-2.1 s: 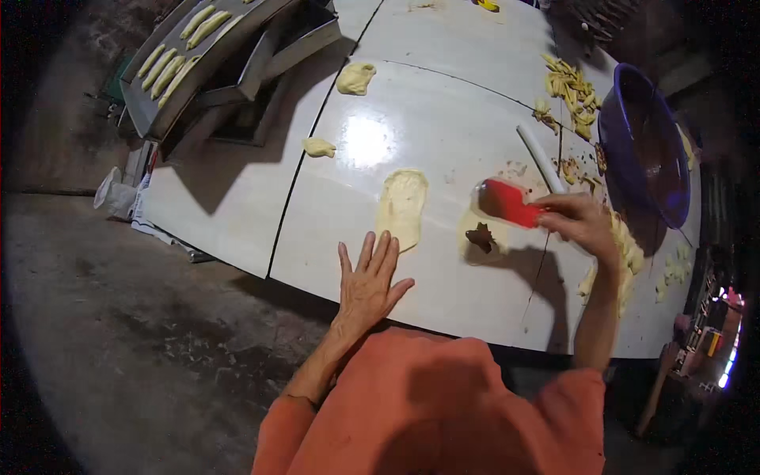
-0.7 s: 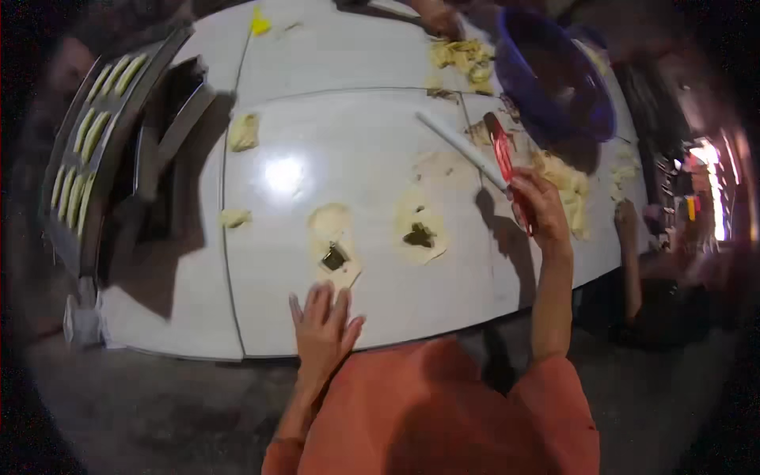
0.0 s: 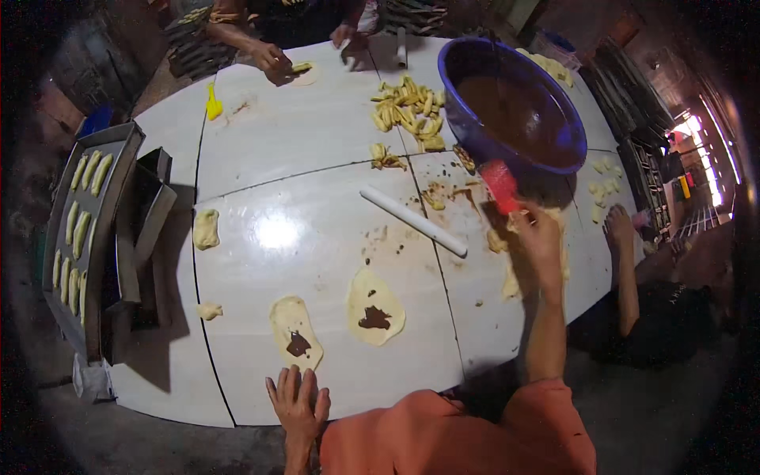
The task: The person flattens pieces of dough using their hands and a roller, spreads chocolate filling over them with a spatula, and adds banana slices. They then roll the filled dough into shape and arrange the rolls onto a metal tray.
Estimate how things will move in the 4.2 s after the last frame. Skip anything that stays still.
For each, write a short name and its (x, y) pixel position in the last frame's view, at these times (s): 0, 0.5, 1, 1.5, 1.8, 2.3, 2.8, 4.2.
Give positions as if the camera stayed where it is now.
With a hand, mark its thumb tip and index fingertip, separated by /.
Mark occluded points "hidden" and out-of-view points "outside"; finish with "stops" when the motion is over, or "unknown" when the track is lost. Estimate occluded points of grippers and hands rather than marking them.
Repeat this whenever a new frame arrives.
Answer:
red spatula: (507, 199) (492, 207) (478, 214) stops
dough sheet with chocolate filling: (375, 309) (375, 309) (375, 309) (375, 309) (375, 309) (371, 310) (370, 304) (366, 290)
banana slice: hidden (412, 128) (407, 207) (373, 316) (369, 316) (376, 317) hidden hidden
left hand: (321, 391)/(306, 372) (323, 398)/(308, 380) (321, 391)/(305, 372) (371, 355)/(367, 343) (367, 347)/(368, 337) (370, 345)/(371, 339) (341, 318)/(340, 306) (354, 310)/(354, 298)
right hand: (516, 207)/(517, 202) (410, 130)/(421, 122) (416, 214)/(410, 202) (395, 324)/(388, 318) (387, 315)/(379, 307) (402, 330)/(396, 321) (402, 301)/(395, 293) (387, 300)/(379, 280)

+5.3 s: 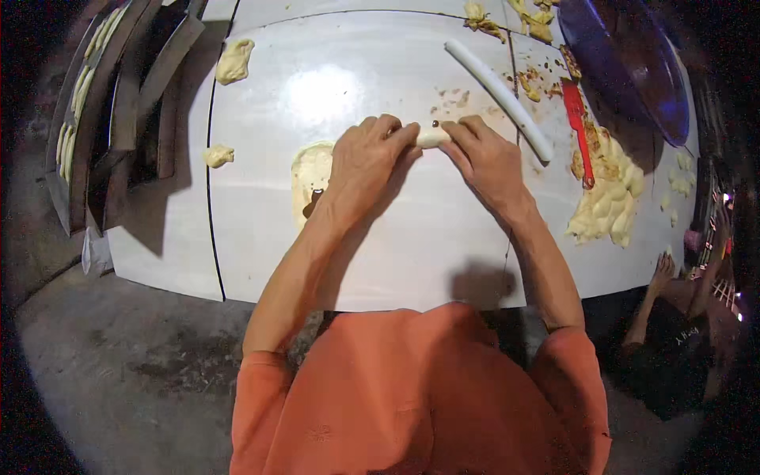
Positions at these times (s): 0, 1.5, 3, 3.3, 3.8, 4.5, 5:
dough sheet with chocolate filling: (430, 138) (428, 206) stops
left hand: (414, 151)/(415, 134) (306, 251)/(300, 239) (298, 197)/(298, 189) (302, 208)/(306, 189) (306, 202)/(302, 189) (300, 198)/(298, 180) (300, 193)/(298, 175)
right hand: (445, 148)/(446, 127) (497, 34)/(503, 28) (366, 201)/(366, 195) (360, 202)/(352, 188) (366, 186)/(369, 176) (357, 177)/(363, 168) (356, 175)/(362, 161)

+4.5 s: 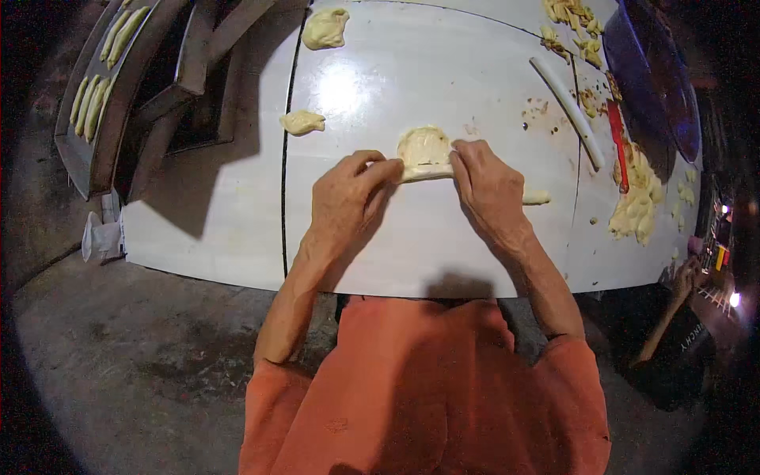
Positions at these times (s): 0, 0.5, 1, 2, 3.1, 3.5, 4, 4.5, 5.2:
dough sheet with chocolate filling: (534, 197) (534, 197) (534, 197) (534, 197) (534, 197) (530, 197) (533, 193) (490, 167) hidden
dough sheet with chocolate filling: (425, 160) (423, 155) (423, 152) (423, 138) (486, 132) (527, 184) (529, 180) (483, 152) hidden
left hand: (396, 179)/(395, 161) (395, 175)/(393, 156) (416, 187)/(401, 118) (400, 152)/(402, 133) (452, 138)/(453, 123) (498, 208)/(509, 170) (500, 189)/(503, 171) (439, 171)/(438, 163) (80, 63)/(78, 58)
right hand: (450, 165)/(455, 157) (452, 162)/(454, 150) (441, 176)/(447, 125) (447, 154)/(446, 132) (506, 142)/(501, 127) (533, 206)/(535, 176) (532, 200)/(534, 177) (509, 160)/(504, 134) unknown

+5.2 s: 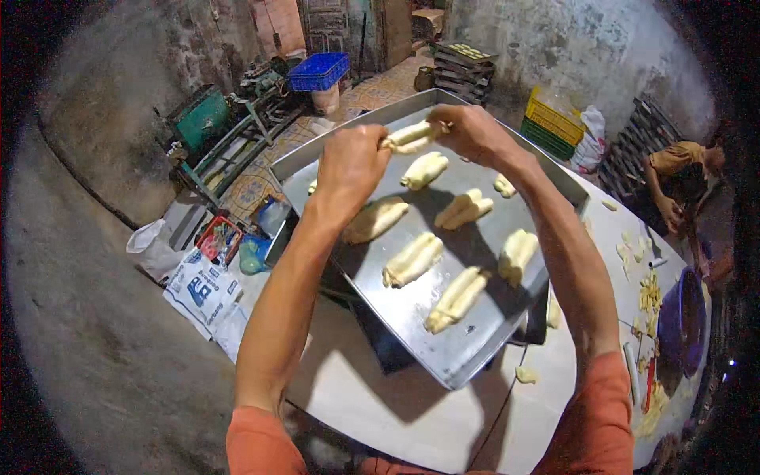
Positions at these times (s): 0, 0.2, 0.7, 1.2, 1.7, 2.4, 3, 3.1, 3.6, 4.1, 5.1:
dough sheet with chocolate filling: (412, 145) (393, 147) (392, 149) (372, 178) (372, 178) (372, 178) (372, 178) (372, 178) (372, 178) (372, 178) hidden
dough sheet with chocolate filling: (408, 134) (390, 139) (389, 142) (368, 171) (368, 171) (368, 171) (368, 171) (368, 171) (368, 171) (368, 171) hidden
metal tray of dough rolls: (437, 226) (437, 226) (437, 226) (437, 226) (439, 221) (439, 215) (477, 231) (500, 228) (532, 222) (464, 219) hidden
empty metal tray: (305, 259) (305, 259) (305, 259) (305, 259) (305, 259) (305, 259) (305, 259) (303, 244) (172, 217) (130, 234) (467, 232)
left hand: (390, 153)/(382, 137) (374, 157)/(366, 149) (382, 153)/(375, 148) (334, 164)/(324, 148) (373, 308)/(365, 287) (369, 278)/(398, 258) (357, 250)/(359, 241) (334, 255)/(338, 256) (152, 267)/(155, 268) (106, 310)/(114, 306) (351, 190)/(357, 202)
right hand: (439, 137)/(431, 122) (421, 131)/(404, 114) (416, 143)/(397, 133) (575, 221)/(589, 201) (519, 279)/(509, 274) (508, 307)/(507, 292) (585, 335)/(576, 304) (601, 336)/(591, 304) (607, 325)/(604, 302) (559, 290)/(548, 275) (540, 316)/(529, 316)

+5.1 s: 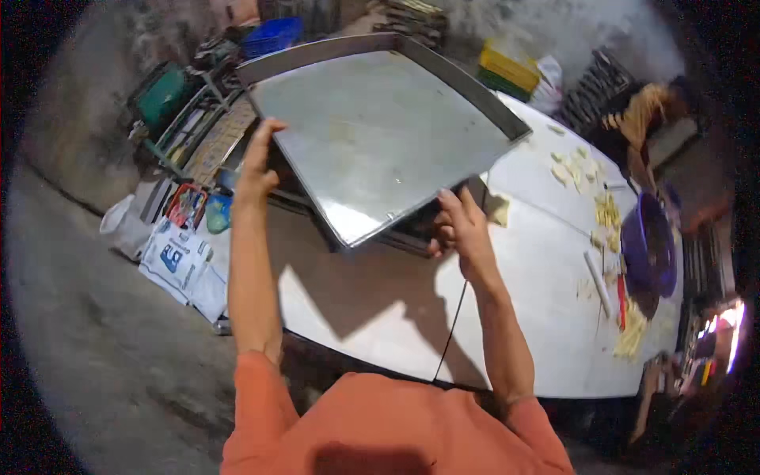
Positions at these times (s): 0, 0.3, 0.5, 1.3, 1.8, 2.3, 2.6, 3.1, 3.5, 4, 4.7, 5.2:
white rolling pin: (598, 284) (598, 284) (598, 284) (598, 284) (598, 284) (598, 284) (598, 284) (598, 284) (598, 284) (598, 284) (556, 296) (516, 325)
empty metal tray: (380, 137) (339, 138) (342, 136) (388, 147) stops
lump of pale dough: (498, 210) (498, 210) (498, 210) (494, 217) (523, 270) (518, 301) (527, 325) (535, 328) (507, 332) (514, 337) stops
small ball of pale dough: hidden hidden hidden hidden hidden hidden (474, 317) (483, 293) (488, 274) (488, 274) (482, 256) (493, 260)
left hand: (279, 114)/(286, 124) (252, 124)/(255, 134) (230, 127)/(225, 126) (482, 269)/(468, 248) (510, 272)/(501, 262) (509, 314)/(501, 286) (493, 318)/(487, 318) (501, 289)/(509, 265) (493, 368)/(502, 340) (497, 365)/(501, 338) (477, 269)/(491, 250) (498, 310)/(495, 287)
right hand: (443, 188)/(440, 197) (415, 260)/(406, 245) (473, 271)/(462, 269) (487, 217)/(480, 208) (520, 277)/(509, 261) (508, 305)/(503, 298) (540, 320)/(539, 310) (526, 334)/(525, 323) (489, 372)/(498, 333) (501, 366)/(509, 335) (567, 315)/(570, 301) (519, 319)/(526, 297)

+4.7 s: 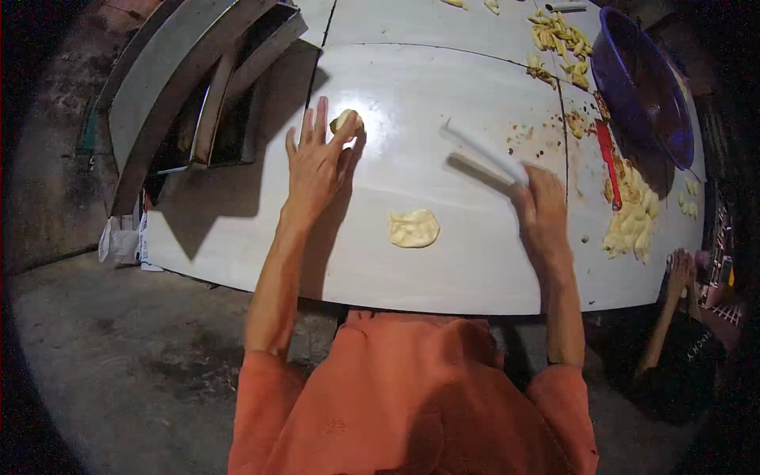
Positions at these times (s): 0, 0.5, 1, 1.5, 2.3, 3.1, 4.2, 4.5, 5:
white rolling pin: (493, 157) (420, 213) (425, 196) (422, 251) (417, 211) (471, 142) (475, 147) stops
small ball of pale dough: (348, 123) (351, 123) (351, 123) (351, 123) (351, 123) (351, 123) (352, 125) (480, 214) (495, 210)
left hand: (347, 141)/(353, 112) (396, 190)/(387, 159) (397, 177)/(396, 133) (405, 254)/(393, 217) (386, 172)/(371, 138) (404, 222)/(403, 186) (382, 233)/(372, 200) (406, 234)/(404, 207) (502, 266)/(500, 219)
right hand: (525, 188)/(529, 165) (441, 198)/(449, 164) (450, 213)/(453, 186) (442, 262)/(444, 226) (441, 174)/(446, 139) (457, 205)/(456, 171) (353, 127)/(356, 119) (482, 199)/(483, 186) (492, 258)/(497, 206)

